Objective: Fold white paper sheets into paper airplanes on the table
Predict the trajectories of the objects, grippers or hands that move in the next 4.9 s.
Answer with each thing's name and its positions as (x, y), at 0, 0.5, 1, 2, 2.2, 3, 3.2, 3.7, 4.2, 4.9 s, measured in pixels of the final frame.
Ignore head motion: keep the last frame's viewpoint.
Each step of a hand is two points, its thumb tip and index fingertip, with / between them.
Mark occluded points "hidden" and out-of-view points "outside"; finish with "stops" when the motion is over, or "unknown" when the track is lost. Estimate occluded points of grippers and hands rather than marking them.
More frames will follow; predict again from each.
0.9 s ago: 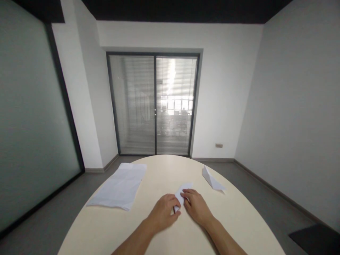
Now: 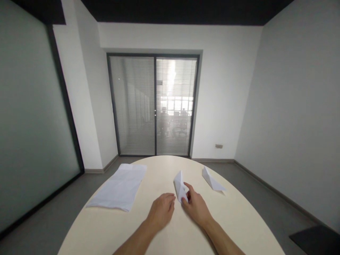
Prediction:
folded white paper airplane: (181, 188) (192, 182) (199, 180) (199, 178) (202, 180) stops
left hand: (172, 202)/(178, 199) (170, 203)/(176, 201) (169, 204)/(174, 202) (168, 203)/(173, 200) (164, 199)/(166, 193) (134, 189)/(134, 190) (133, 190)/(133, 190) (134, 190)/(133, 190) stops
right hand: (185, 198)/(184, 184) (201, 189)/(198, 185) (207, 188)/(205, 183) (205, 186)/(203, 180) (196, 189)/(193, 186) (185, 199)/(182, 197) (186, 199)/(183, 198) (186, 201)/(184, 201) (187, 201)/(184, 200) (187, 202)/(184, 197)

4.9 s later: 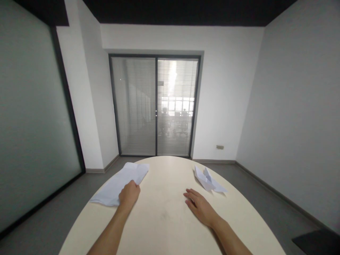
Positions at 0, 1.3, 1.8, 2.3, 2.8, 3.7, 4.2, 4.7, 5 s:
white paper sheet: (121, 183) (153, 176) (174, 203) (177, 211) (173, 211) (177, 210) stops
left hand: (135, 186)/(135, 188) (163, 190)/(166, 191) (178, 218)/(178, 220) (175, 210)/(172, 195) (170, 204)/(167, 191) (170, 203)/(169, 191) (170, 203)/(168, 191) (167, 202)/(163, 190) (173, 208)/(173, 194)
right hand: (187, 200)/(184, 195) (190, 194)/(187, 191) (188, 191)/(183, 187) (179, 207)/(176, 196) (175, 206)/(176, 193) (183, 199)/(186, 188) (176, 209)/(174, 195) (183, 201)/(184, 190) (180, 208)/(178, 195)

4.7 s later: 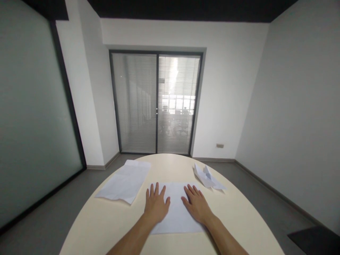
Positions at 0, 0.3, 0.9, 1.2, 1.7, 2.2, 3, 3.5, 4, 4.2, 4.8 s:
white paper sheet: (176, 206) (177, 206) (174, 202) (174, 202) (175, 201) (172, 199) (173, 199) (175, 197) stops
left hand: (169, 198)/(165, 187) (174, 203)/(174, 191) (167, 197)/(161, 186) (173, 202)/(170, 189) (174, 203)/(173, 191) (172, 199)/(169, 189) (168, 197)/(168, 190) (175, 206)/(175, 195) (175, 204)/(173, 192) stops
right hand: (183, 198)/(185, 187) (180, 203)/(179, 191) (178, 206)/(177, 192) (182, 199)/(184, 187) (178, 200)/(177, 189) (181, 198)/(180, 188) (178, 203)/(181, 188) (187, 194)/(188, 187) (182, 198)/(184, 188) stops

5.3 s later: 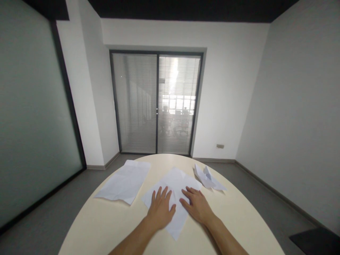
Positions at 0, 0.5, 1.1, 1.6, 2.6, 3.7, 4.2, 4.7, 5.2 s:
white paper sheet: (175, 198) (174, 198) (174, 198) (173, 201) (176, 200) (176, 193) (175, 177) (174, 187) (175, 192)
left hand: (174, 205)/(171, 192) (173, 205)/(170, 189) (170, 204)/(171, 184) (167, 191)/(172, 191) (163, 188)/(164, 187) (160, 184)/(161, 184) (157, 184)/(160, 181) (157, 183)/(160, 190) (161, 187)/(163, 188)
right hand: (181, 199)/(182, 190) (182, 198)/(179, 192) (181, 198)/(177, 194) (181, 196)/(176, 193) (192, 187)/(188, 187) (194, 183)/(194, 182) (194, 185)/(193, 181) (192, 187)/(191, 184) (189, 189)/(186, 189)

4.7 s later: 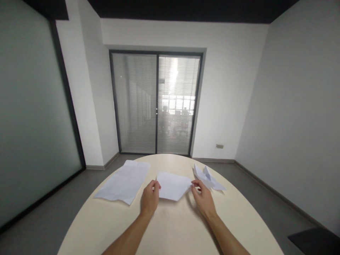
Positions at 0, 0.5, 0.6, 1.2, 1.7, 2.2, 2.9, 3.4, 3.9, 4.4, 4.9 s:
white paper sheet: (174, 186) (175, 191) (176, 191) (178, 201) (177, 202) (177, 203) (177, 203) (178, 210) stops
left hand: (157, 182)/(160, 189) (161, 186)/(164, 187) (164, 190)/(168, 186) (173, 205)/(177, 198) (176, 208)/(177, 193) (178, 210)/(177, 193) (178, 210)/(176, 194) (174, 202)/(174, 198) (173, 202)/(173, 191) (173, 203)/(175, 192) (172, 202)/(176, 198)
right hand: (193, 186)/(191, 183) (189, 188)/(187, 189) (188, 191)/(185, 189) (182, 200)/(178, 195) (179, 208)/(177, 191) (181, 200)/(181, 189) (181, 200)/(181, 189) (182, 201)/(180, 192) (183, 200)/(180, 191) (183, 201)/(180, 188) (189, 196)/(181, 187)

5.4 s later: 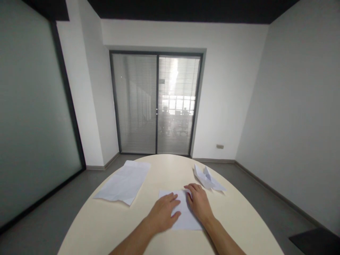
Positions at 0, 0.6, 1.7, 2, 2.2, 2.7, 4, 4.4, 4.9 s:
white paper sheet: (181, 209) (179, 207) (176, 199) (175, 199) (176, 199) (175, 198) (173, 192) (173, 191) (174, 188)
left hand: (179, 214)/(181, 203) (176, 202)/(179, 203) (168, 198)/(171, 194) (173, 203)/(173, 195) (175, 204)/(173, 194) (169, 199)/(172, 195) (169, 199)/(169, 191) (172, 199)/(171, 192) (173, 204)/(176, 197)
right hand: (189, 193)/(183, 187) (178, 206)/(179, 191) (179, 212)/(176, 195) (179, 207)/(177, 193) (179, 206)/(178, 192) (180, 204)/(177, 194) (178, 216)/(174, 200) (178, 214)/(173, 200) (178, 207)/(174, 199)

